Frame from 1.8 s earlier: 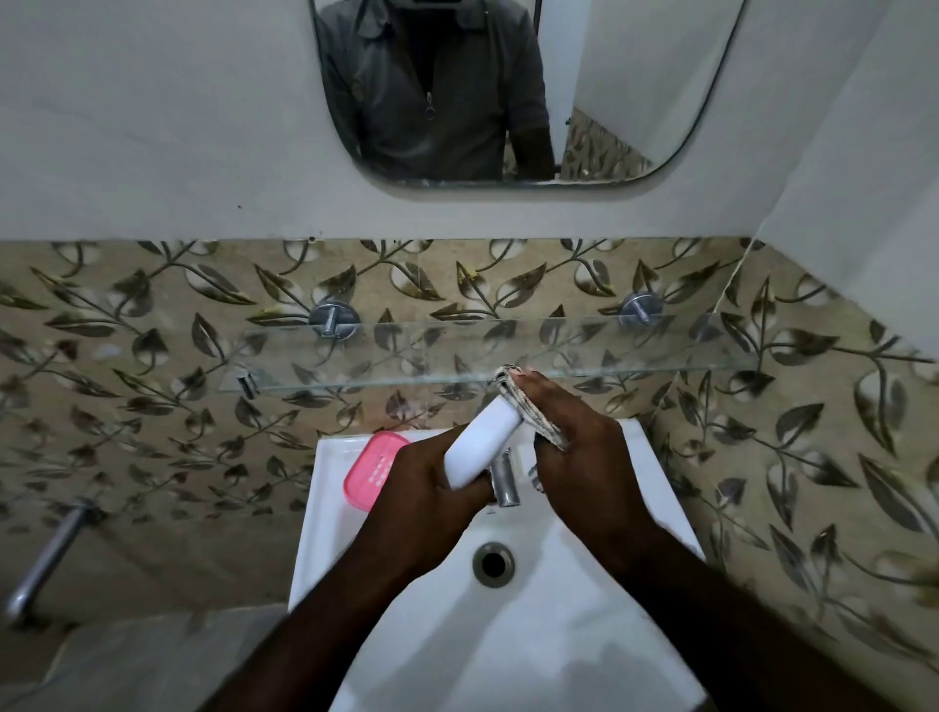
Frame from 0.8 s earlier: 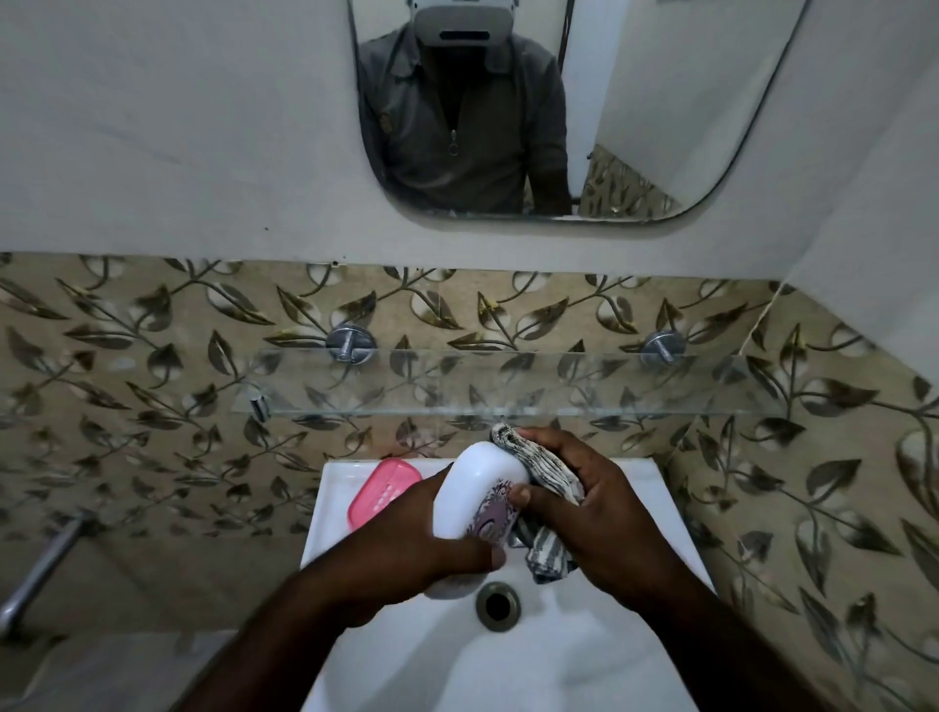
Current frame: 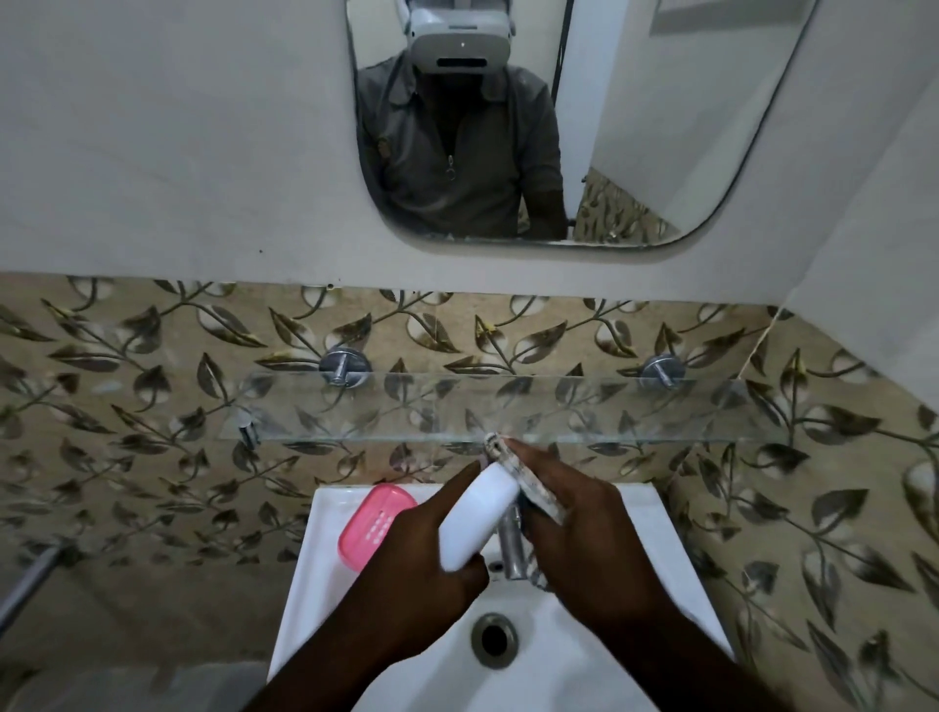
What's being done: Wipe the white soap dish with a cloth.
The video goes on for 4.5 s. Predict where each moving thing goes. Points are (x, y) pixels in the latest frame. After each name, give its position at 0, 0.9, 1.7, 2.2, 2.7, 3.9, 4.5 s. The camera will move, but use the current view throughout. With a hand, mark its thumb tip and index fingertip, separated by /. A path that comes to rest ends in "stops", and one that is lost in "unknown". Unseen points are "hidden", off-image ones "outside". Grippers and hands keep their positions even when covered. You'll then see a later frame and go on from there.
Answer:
white soap dish: (478, 515) (484, 521) (453, 547) (456, 548) (452, 531) (403, 553) (422, 572)
black and white checked cloth: (530, 486) (556, 519) (486, 549) (510, 523) (541, 532) (543, 569) (429, 635)
left hand: (468, 563)/(514, 479) (507, 576)/(464, 452) (477, 580)/(495, 547) (454, 589)/(486, 511) (460, 601)/(457, 539) (380, 540)/(461, 517) (399, 518)/(459, 542)
right hand: (536, 500)/(492, 445) (505, 532)/(514, 465) (526, 567)/(468, 500) (536, 541)/(486, 475) (509, 516)/(511, 448) (533, 532)/(537, 501) (426, 635)/(388, 630)

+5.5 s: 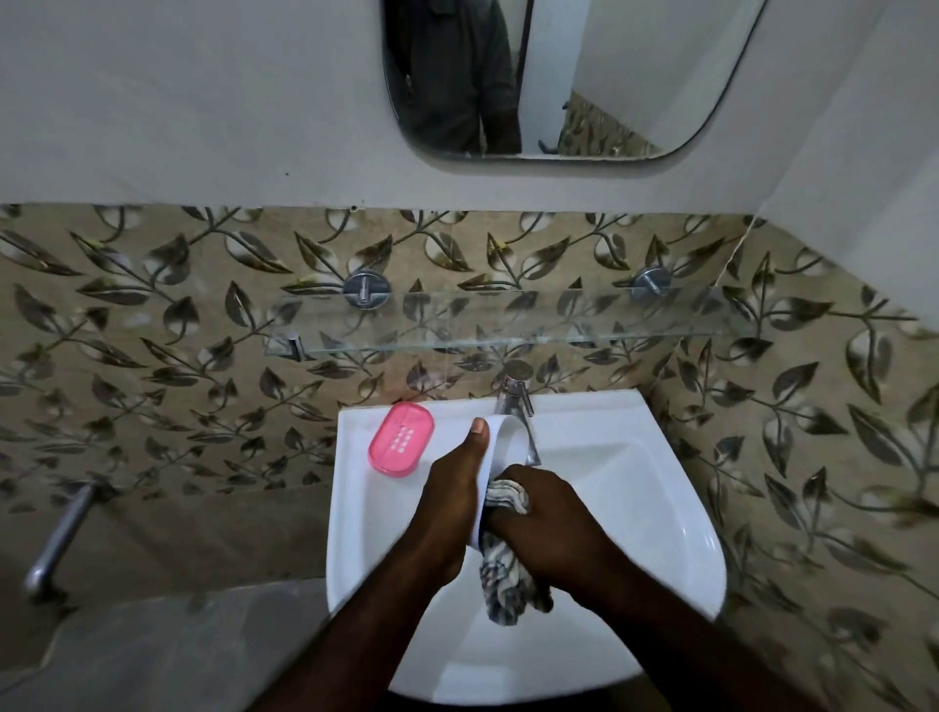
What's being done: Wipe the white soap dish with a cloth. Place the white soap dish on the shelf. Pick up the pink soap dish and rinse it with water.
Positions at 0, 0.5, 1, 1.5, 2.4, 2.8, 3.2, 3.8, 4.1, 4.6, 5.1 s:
white soap dish: (499, 467) (524, 430) (551, 427) (604, 414) (619, 326) (576, 299) stops
pink slotted soap dish: (401, 439) (401, 439) (401, 439) (401, 439) (401, 439) (401, 439) (401, 439) (402, 434) (415, 449) (437, 489) (461, 488)
black and white checked cloth: (506, 551) (545, 468) (568, 452) (680, 427) (666, 397) (637, 392) (584, 462) (524, 517) (516, 514) (508, 518) (536, 548)
left hand: (480, 415)/(512, 432) (516, 383)/(551, 394) (543, 373)/(564, 395) (623, 368)/(609, 376) (658, 353)/(595, 301) (598, 332)/(552, 277) (469, 449)/(457, 457) (409, 453)/(413, 460) (404, 471)/(411, 477) (405, 500)/(416, 516) (438, 493)/(438, 491)
right hand: (489, 509)/(491, 518) (532, 437)/(513, 421) (590, 470)/(563, 446) (681, 416)/(688, 366) (666, 314)/(627, 336) (652, 308)/(612, 356) (563, 425)/(557, 404) (510, 479)/(502, 476) (501, 470)/(493, 470) (478, 459)/(484, 488) (508, 507)/(490, 495)

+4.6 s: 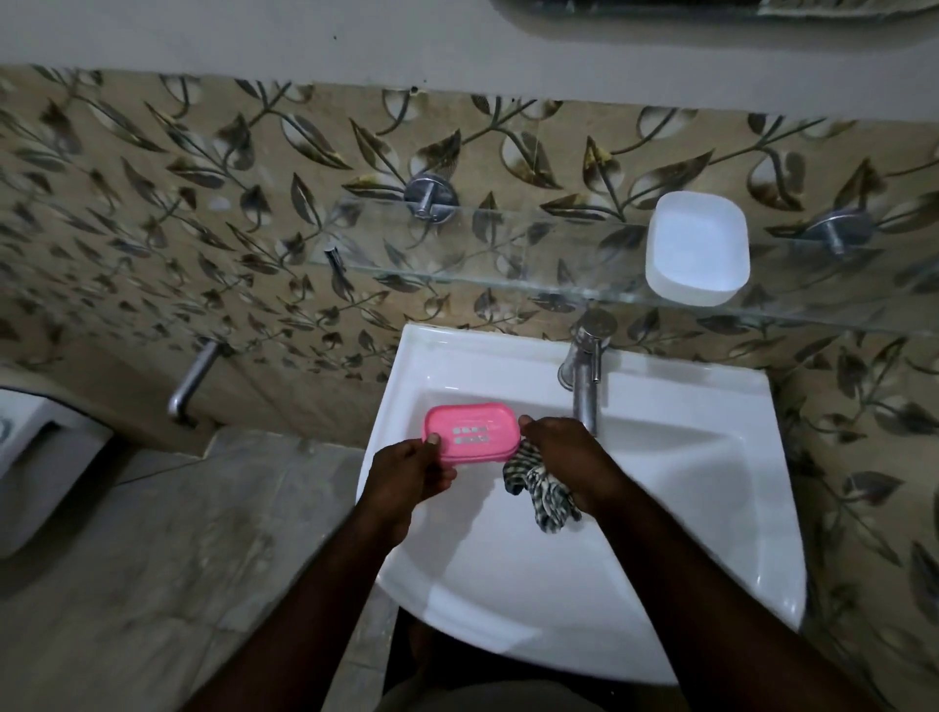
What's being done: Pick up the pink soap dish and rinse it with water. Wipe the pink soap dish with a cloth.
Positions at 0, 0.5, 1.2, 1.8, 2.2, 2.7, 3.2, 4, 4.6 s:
pink slotted soap dish: (472, 433) (497, 439) (510, 442) (492, 365) (474, 373) (475, 411) (478, 420) (490, 423) (504, 407)
black and white checked cloth: (538, 486) (562, 525) (585, 530) (565, 423) (561, 352) (514, 367) (594, 461) (488, 412) (561, 425)
left hand: (436, 436)/(444, 455) (468, 441)/(470, 437) (485, 404)/(494, 409) (429, 375)/(444, 345) (439, 392)/(454, 369) (498, 442)/(498, 371) (440, 369)/(515, 395) (479, 366)/(534, 387) (464, 349)/(540, 374)
right hand: (523, 415)/(521, 447) (542, 474)/(527, 455) (553, 470)/(541, 464) (556, 386)/(546, 365) (534, 393)/(529, 361) (498, 407)/(485, 379) (571, 437)/(582, 406) (481, 415)/(467, 379) (550, 407)/(568, 370)

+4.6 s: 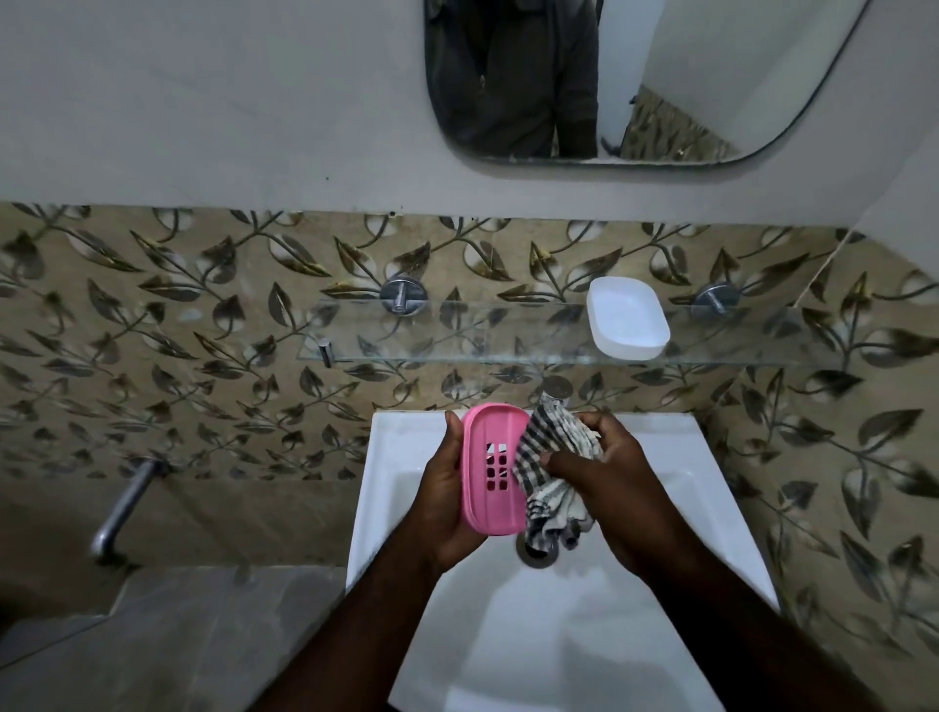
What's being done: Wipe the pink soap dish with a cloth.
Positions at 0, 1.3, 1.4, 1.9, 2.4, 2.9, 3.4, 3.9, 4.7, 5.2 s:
pink slotted soap dish: (497, 468) (512, 452) (509, 437) (497, 418) (516, 430) (512, 425) (501, 450) (499, 453) (499, 436) (483, 439)
black and white checked cloth: (556, 473) (540, 452) (527, 456) (519, 485) (536, 460) (543, 420) (508, 506) (507, 509) (522, 509) (507, 512)
left hand: (456, 419)/(524, 433) (503, 396)/(557, 415) (494, 384)/(554, 410) (476, 371)/(536, 402) (505, 376)/(562, 402) (507, 367)/(560, 388) (492, 396)/(525, 419) (480, 400)/(518, 418) (491, 377)/(524, 404) (489, 426)/(505, 396)
right hand: (544, 458)/(553, 424) (524, 410)/(516, 399) (505, 422)/(496, 411) (491, 453)/(474, 436) (516, 415)/(505, 410) (522, 381)/(509, 374) (522, 502)/(473, 490) (542, 513)/(496, 495) (526, 522)/(497, 481) (469, 494)/(463, 476)

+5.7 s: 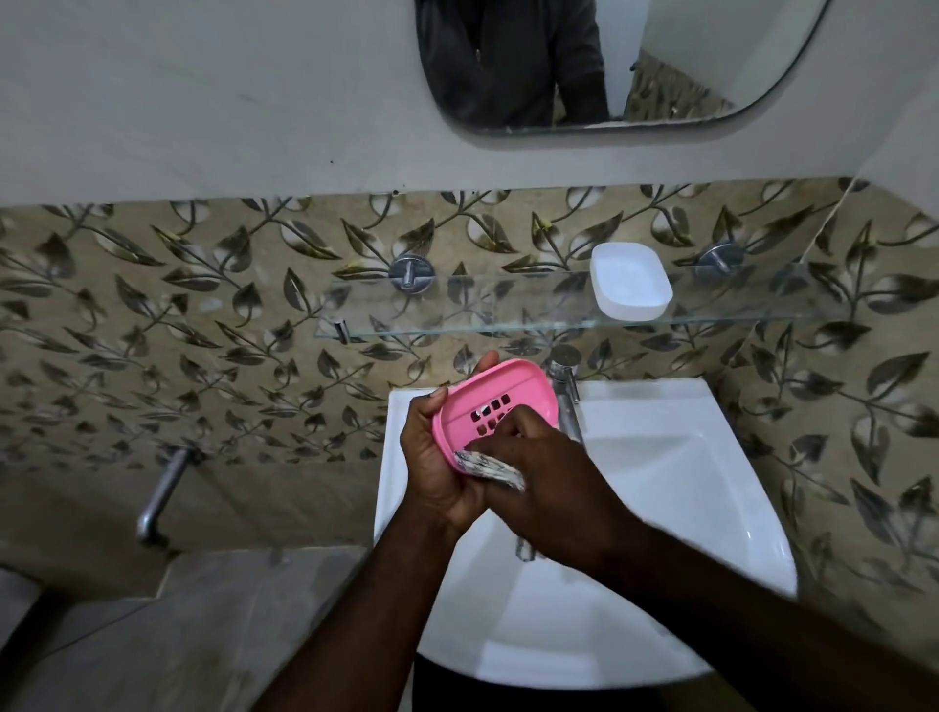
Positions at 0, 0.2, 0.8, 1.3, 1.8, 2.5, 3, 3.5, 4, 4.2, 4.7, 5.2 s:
pink slotted soap dish: (493, 414) (486, 419) (490, 415) (501, 422) (498, 408) (494, 401) (489, 406) (498, 412) (508, 412) (510, 400) (511, 418) (513, 401)
black and white checked cloth: (490, 468) (511, 458) (541, 433) (556, 438) (543, 396) (526, 383) (517, 402) (526, 433) (523, 397) (556, 400) (556, 450) (517, 451)
left hand: (461, 391)/(503, 360) (452, 396)/(498, 363) (464, 394)/(505, 357) (474, 400)/(516, 363) (471, 377)/(515, 354) (481, 381)/(515, 343) (465, 379)/(509, 349) (476, 389)/(521, 355) (491, 380)/(533, 352) (499, 378)/(533, 343) (501, 397)/(529, 363) (487, 373)/(533, 351)
right hand: (474, 480)/(451, 452) (507, 463)/(486, 444) (540, 437)/(517, 422) (553, 445)/(532, 419) (550, 409)/(541, 390) (518, 387)/(504, 368) (524, 413)/(498, 386) (549, 433)/(523, 424) (541, 398)/(529, 374) (546, 386)/(543, 377) (540, 418)/(549, 433) (484, 469)/(484, 439)

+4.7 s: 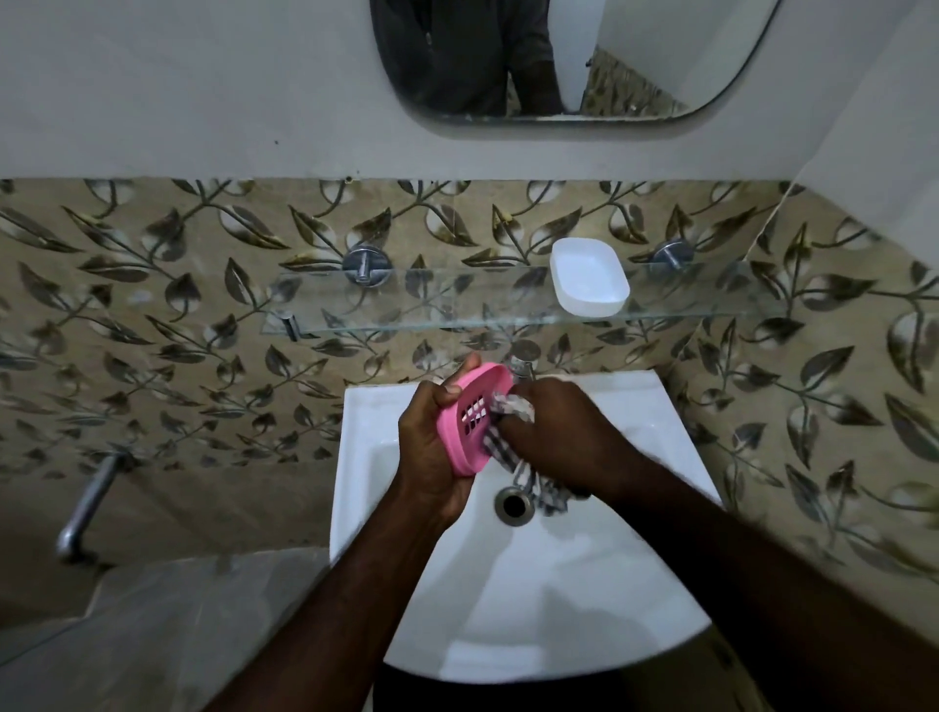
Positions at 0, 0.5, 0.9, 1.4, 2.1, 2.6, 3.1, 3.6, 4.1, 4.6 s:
pink slotted soap dish: (474, 417) (475, 400) (467, 416) (464, 423) (472, 413) (473, 417) (474, 422) (459, 431) (469, 413) (474, 415)
black and white checked cloth: (519, 448) (480, 452) (507, 447) (553, 447) (543, 362) (469, 411) (505, 395) (474, 405) (513, 392) (524, 399)
left hand: (464, 396)/(491, 360) (449, 371)/(495, 348) (462, 371)/(498, 384) (473, 417)/(463, 384) (483, 451)/(490, 430) (486, 444)/(489, 443) (479, 455)/(488, 446) (467, 450)/(464, 456) (465, 446)/(475, 443) (467, 445)/(479, 447)
right hand: (503, 416)/(512, 431) (447, 471)/(446, 441) (488, 468)/(489, 452) (512, 421)/(492, 397) (532, 371)/(534, 320) (520, 445)/(461, 407) (534, 426)/(490, 363) (513, 422)/(463, 378) (521, 410)/(492, 407) (531, 405)/(505, 406)

